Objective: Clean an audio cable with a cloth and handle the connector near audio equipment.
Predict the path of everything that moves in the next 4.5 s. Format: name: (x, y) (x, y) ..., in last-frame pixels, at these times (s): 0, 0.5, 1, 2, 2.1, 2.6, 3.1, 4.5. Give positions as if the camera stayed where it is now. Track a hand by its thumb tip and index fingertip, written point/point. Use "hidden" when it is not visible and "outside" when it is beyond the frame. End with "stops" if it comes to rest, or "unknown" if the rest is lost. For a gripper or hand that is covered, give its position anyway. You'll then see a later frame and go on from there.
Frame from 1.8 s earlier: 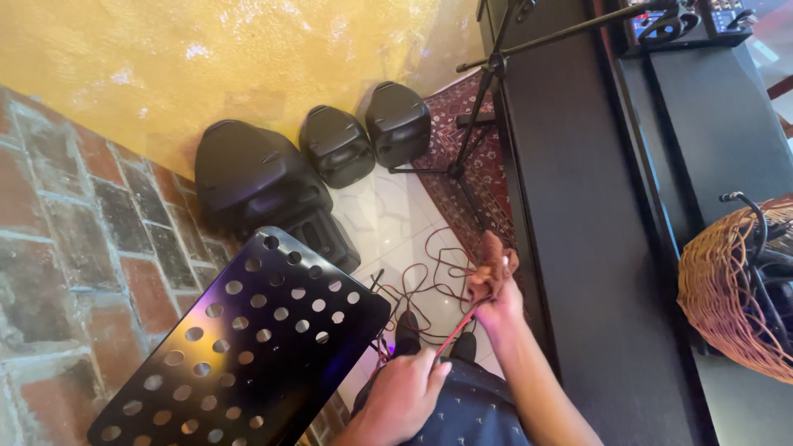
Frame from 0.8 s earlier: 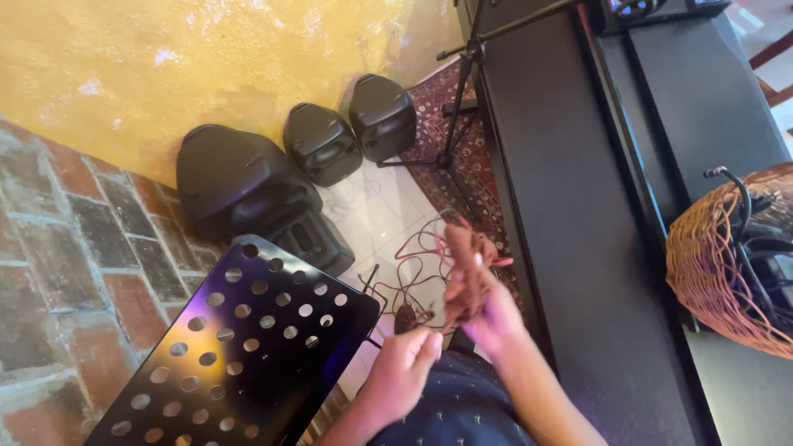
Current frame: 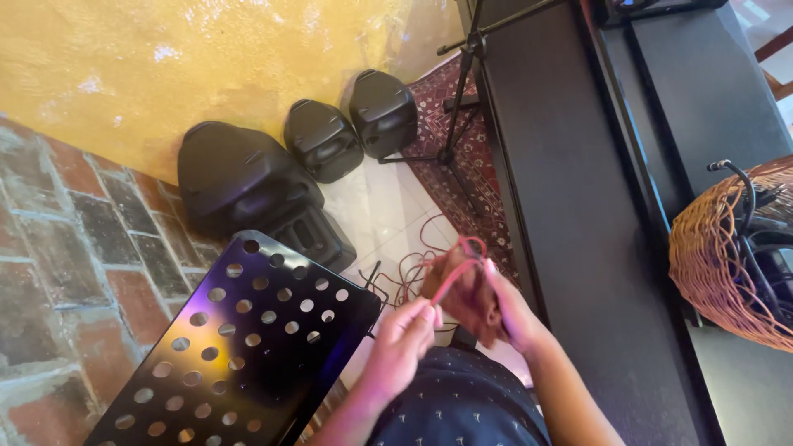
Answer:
brown cleaning cloth: (466, 292) (516, 287) (505, 290) (545, 318) (575, 313) (670, 267) (564, 298) (475, 287)
red and black audio cable: (454, 275) (462, 280) (455, 263) (450, 275) (460, 280) (485, 256) (464, 271) (459, 218)
left hand: (436, 315)/(444, 326) (412, 327)/(415, 319) (413, 308)/(414, 312) (381, 290)/(380, 287) (378, 296)/(377, 291) (355, 292)/(354, 288) (410, 307)/(409, 284) (358, 247)/(354, 229)
right hand: (486, 265)/(454, 274) (538, 258)/(514, 235) (508, 283)/(506, 265) (555, 292)/(533, 283) (585, 281)/(561, 275) (651, 262)/(660, 258) (595, 289)/(550, 251) (470, 262)/(472, 254)

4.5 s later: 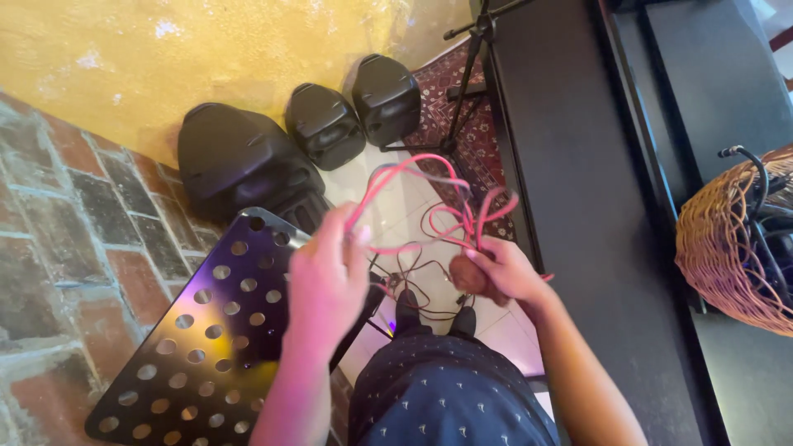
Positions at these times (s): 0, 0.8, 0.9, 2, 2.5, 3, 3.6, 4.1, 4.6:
brown cleaning cloth: (475, 276) (521, 282) (537, 288) (545, 294) (424, 328) (536, 255) (451, 357) (453, 310) (489, 282)
red and black audio cable: (461, 204) (428, 220) (433, 225) (426, 271) (428, 224) (442, 234) (434, 239) (460, 235) (435, 260)
left hand: (361, 230)/(357, 212) (292, 248)/(299, 232) (284, 252)/(291, 232) (358, 280)/(370, 268) (405, 255)/(414, 227) (404, 272)/(408, 260) (427, 277)/(441, 241) (431, 277)/(451, 248) (411, 272)/(418, 256)
right hand: (470, 250)/(472, 243) (508, 268)/(512, 262) (531, 248)/(534, 243) (523, 265)/(533, 251) (426, 295)/(424, 285) (554, 218)/(558, 210) (438, 312)/(433, 300) (462, 252)/(445, 251) (506, 224)/(480, 237)

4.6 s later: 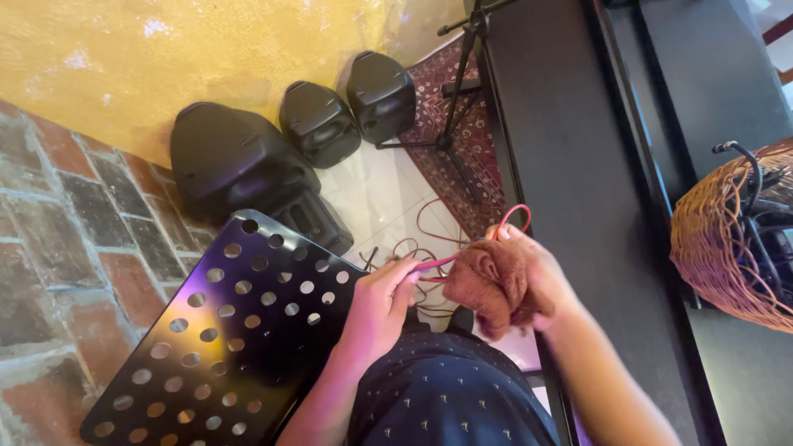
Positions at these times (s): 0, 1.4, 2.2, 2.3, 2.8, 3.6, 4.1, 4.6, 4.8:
brown cleaning cloth: (491, 285) (584, 347) (475, 301) (476, 304) (542, 336) (570, 243) (490, 354) (488, 345) (513, 343)
red and black audio cable: (436, 263) (488, 273) (444, 240) (439, 243) (429, 339) (487, 249) (426, 331) (464, 275) (480, 307)
left hand: (412, 275)/(419, 259) (483, 277)/(499, 268) (449, 268)/(428, 263) (450, 275)/(430, 266) (450, 287)/(453, 278) (449, 312)/(439, 324) (460, 289)/(457, 289) (447, 280)/(432, 271) (443, 287)/(433, 280)
right hand: (508, 227)/(482, 239) (543, 302)/(514, 291) (472, 269)/(469, 261) (475, 274)/(471, 268) (506, 312)/(499, 311) (598, 198)/(598, 196) (467, 323)/(454, 283) (482, 321)/(474, 315) (471, 319)/(484, 318)

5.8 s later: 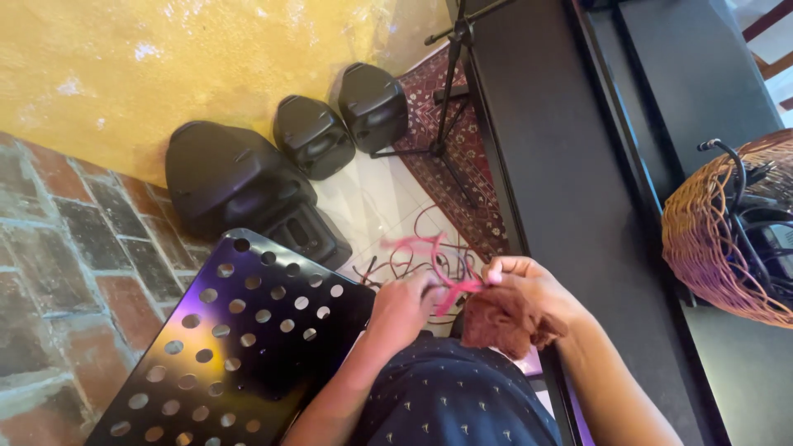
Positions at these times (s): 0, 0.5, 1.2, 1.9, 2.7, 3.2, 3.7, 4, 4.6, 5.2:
brown cleaning cloth: (506, 322) (532, 311) (549, 346) (542, 336) (549, 274) (539, 363) (484, 271) (406, 269) (457, 281) (459, 278)
red and black audio cable: (446, 275) (446, 284) (474, 318) (458, 331) (478, 243) (472, 246) (531, 249) (513, 237) (432, 286) (432, 252)
left hand: (439, 293)/(438, 289) (425, 295)/(434, 291) (442, 295)/(449, 285) (429, 309)/(429, 307) (413, 320)/(407, 318) (393, 234)/(394, 215) (481, 305)/(464, 259) (394, 279)/(392, 243) (408, 284)/(443, 266) (440, 307)/(447, 256)
right hand: (491, 273)/(492, 281) (508, 285)/(508, 279) (501, 342)/(513, 340) (522, 297)/(532, 310) (564, 224)/(556, 242) (509, 325)/(507, 319) (503, 241)/(474, 240) (510, 244)/(502, 253) (445, 301)/(453, 320) (455, 304)/(444, 315)

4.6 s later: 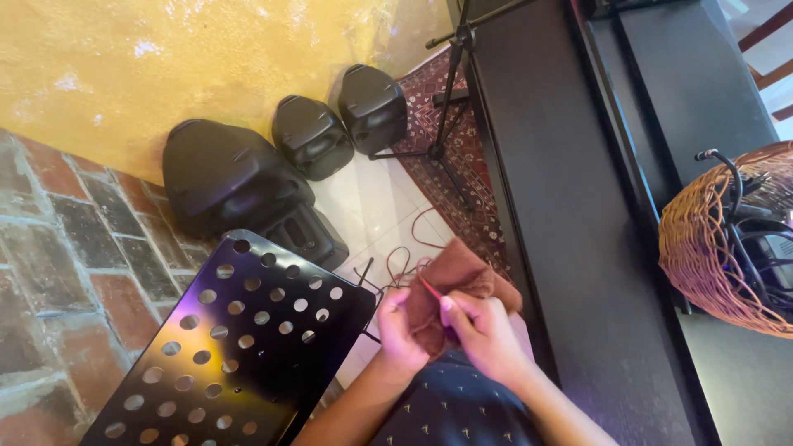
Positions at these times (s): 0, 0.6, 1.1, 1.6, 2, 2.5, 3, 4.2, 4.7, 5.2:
brown cleaning cloth: (456, 285) (458, 282) (414, 277) (398, 258) (486, 288) (453, 287) (414, 250) (470, 265) (456, 280) (435, 245)
red and black audio cable: (431, 290) (431, 256) (460, 325) (468, 321) (448, 232) (485, 330) (465, 315) (457, 320) (473, 312) (485, 323)
left hand: (407, 288)/(442, 270) (439, 311)/(446, 260) (372, 235)/(401, 236) (354, 218)/(393, 213) (464, 274)/(481, 265) (422, 246)/(450, 250) (381, 202)/(406, 207) (447, 230)/(456, 206) (427, 236)/(451, 244) (420, 194)/(445, 201)
right hand: (444, 305)/(452, 324) (454, 308)/(443, 318) (478, 336)/(483, 352) (520, 363)/(526, 371) (483, 339)/(470, 335) (497, 339)/(509, 359) (525, 367)/(535, 388) (473, 346)/(461, 318) (467, 346)/(493, 347) (531, 373)/(537, 391)

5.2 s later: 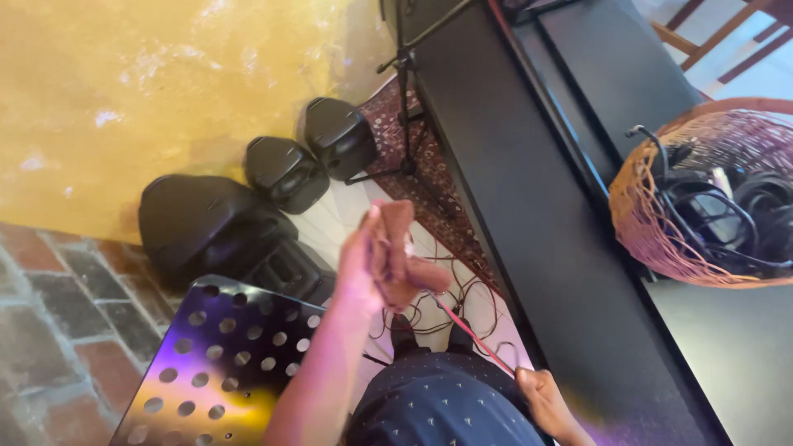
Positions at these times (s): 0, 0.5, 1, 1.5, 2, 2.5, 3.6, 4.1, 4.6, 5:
brown cleaning cloth: (399, 258) (314, 208) (418, 268) (428, 292) (431, 295) (367, 274) (418, 298) (376, 289) (355, 269) (425, 288)
red and black audio cable: (465, 328) (427, 311) (436, 326) (449, 325) (475, 350) (453, 349) (447, 333) (448, 358) (431, 369) (420, 369)
left hand: (377, 211)/(405, 215) (269, 148)/(315, 174) (380, 234)/(408, 211) (396, 246)/(416, 247) (404, 246)/(424, 258) (344, 234)/(364, 238) (387, 254)/(417, 254) (355, 245)/(368, 289) (324, 218)/(350, 253) (386, 251)/(416, 249)
right hand: (522, 373)/(532, 390) (530, 384)/(537, 405) (467, 366)/(440, 336) (436, 347)/(442, 336) (492, 398)/(517, 392) (568, 443)/(565, 439) (440, 365)/(466, 360) unknown

